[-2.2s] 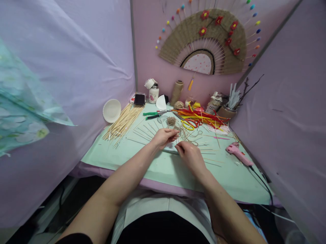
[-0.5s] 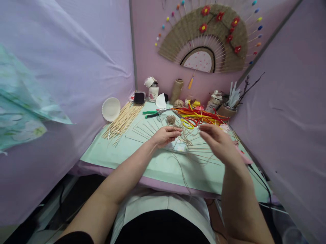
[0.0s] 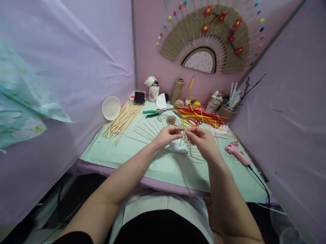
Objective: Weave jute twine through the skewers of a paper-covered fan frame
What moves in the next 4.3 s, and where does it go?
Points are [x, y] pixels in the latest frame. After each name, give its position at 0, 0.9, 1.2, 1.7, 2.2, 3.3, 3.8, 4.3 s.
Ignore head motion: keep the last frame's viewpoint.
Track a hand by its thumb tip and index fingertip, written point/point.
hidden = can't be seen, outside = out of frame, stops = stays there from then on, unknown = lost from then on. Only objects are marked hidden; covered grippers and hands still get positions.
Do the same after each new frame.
jute twine: [185, 136] [181, 137] [181, 136] [182, 138] [182, 137] [183, 136] [180, 131] [180, 120]
left hand: [184, 136]/[185, 130] [182, 133]/[182, 129] [181, 131]/[182, 128] [182, 132]/[181, 129] [183, 132]/[181, 132] [178, 127]/[177, 125] [178, 125]/[177, 123] [191, 82]/[188, 90]
right hand: [186, 131]/[187, 134] [182, 132]/[178, 137] [180, 133]/[181, 136] [182, 132]/[183, 135] [182, 130]/[185, 135] [199, 137]/[198, 133] [182, 121]/[188, 126] [191, 81]/[193, 87]

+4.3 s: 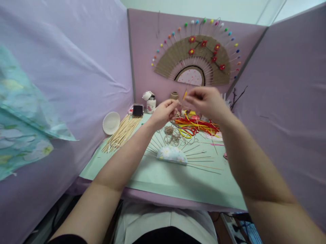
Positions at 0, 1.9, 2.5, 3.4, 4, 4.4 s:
jute twine: [176, 133] [179, 142] [175, 142] [175, 143] [175, 143] [179, 143]
left hand: [183, 100]/[181, 106] [180, 138]/[177, 141] [176, 136]/[172, 138] [177, 138]/[175, 139] stops

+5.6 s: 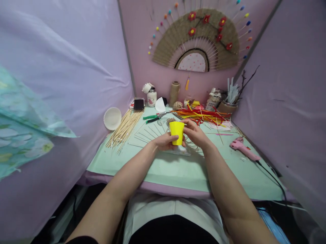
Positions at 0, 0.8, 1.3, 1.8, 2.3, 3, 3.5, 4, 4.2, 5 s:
jute twine: [172, 124] [172, 125] [175, 138] [176, 134] [176, 137] [177, 135] [175, 127] [174, 125] [174, 125] [182, 135]
yellow plastic cup: [177, 133] [182, 132] [170, 124] [164, 121] [169, 124] [171, 122] [186, 128] [187, 127] [188, 127] [183, 125]
left hand: [180, 136]/[185, 139] [187, 144]/[187, 133] [176, 125]/[180, 129] [167, 119]/[175, 124] [177, 127]/[180, 122] [178, 129]/[174, 124] [184, 137]/[181, 131] [185, 135]/[181, 133] [185, 135]/[182, 133] [180, 133]/[177, 123]
right hand: [182, 129]/[180, 124] [177, 136]/[178, 124] [176, 135]/[177, 119] [176, 131]/[179, 122] [178, 127]/[176, 126] [180, 127]/[179, 123] [182, 129]/[182, 123] [187, 126]/[188, 119] [188, 126]/[188, 120] [190, 123]/[190, 124]

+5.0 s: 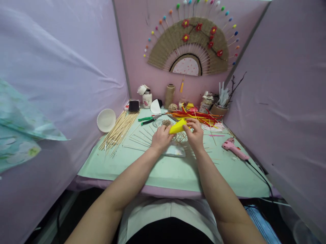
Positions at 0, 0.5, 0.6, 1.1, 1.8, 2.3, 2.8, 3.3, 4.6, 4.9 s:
jute twine: [177, 137] [175, 135] [175, 135] [174, 135] [165, 134] [171, 129] [171, 131] stops
yellow plastic cup: [178, 127] [178, 123] [177, 123] [175, 121] [148, 143] [168, 143] [166, 147] [151, 148] [91, 226] [91, 226]
left hand: [175, 135]/[172, 125] [173, 128]/[170, 130] [172, 127]/[168, 131] [169, 125]/[165, 128] [148, 151]/[148, 150] [162, 153]/[163, 152] [161, 152]/[161, 151] [140, 155]/[139, 158] [153, 163]/[155, 164] [162, 131]/[162, 127]
right hand: [184, 125]/[185, 127] [185, 124]/[186, 126] [184, 125]/[185, 126] [183, 126]/[184, 126] [167, 148]/[165, 127] [169, 146]/[164, 135] [159, 158]/[156, 148] [156, 162]/[157, 137] [99, 181]/[100, 178] [179, 121]/[178, 122]

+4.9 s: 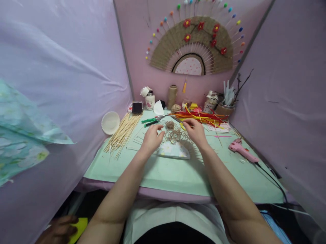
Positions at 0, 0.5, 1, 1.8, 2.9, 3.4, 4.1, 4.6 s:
left hand: [166, 132]/[165, 128] [170, 131]/[169, 132] [152, 113]/[152, 115] [171, 129]/[170, 130] [177, 131]/[174, 133] [177, 132]/[175, 133] [178, 129]/[180, 133] [178, 131]/[176, 136]
right hand: [183, 122]/[182, 123] [178, 131]/[178, 127] [193, 122]/[192, 124] [230, 121]/[235, 120] [180, 134]/[181, 135] [180, 129]/[182, 131] [183, 126]/[185, 129] [180, 129]/[181, 132]

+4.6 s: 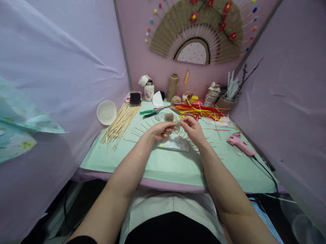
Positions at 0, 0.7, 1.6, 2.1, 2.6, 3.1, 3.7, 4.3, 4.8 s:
left hand: [178, 123]/[175, 128] [173, 118]/[171, 121] [172, 119]/[171, 118] [166, 115]/[165, 112] [169, 115]/[167, 111] [175, 121]/[174, 119] [174, 119]/[169, 122] [176, 122]/[175, 122] [168, 117]/[167, 118]
right hand: [180, 121]/[181, 124] [175, 127]/[176, 129] [179, 124]/[177, 120] [320, 141]/[281, 127] [273, 95]/[237, 95] [177, 119]/[180, 123] [173, 123]/[174, 127] [175, 124]/[175, 111] [183, 118]/[177, 121]

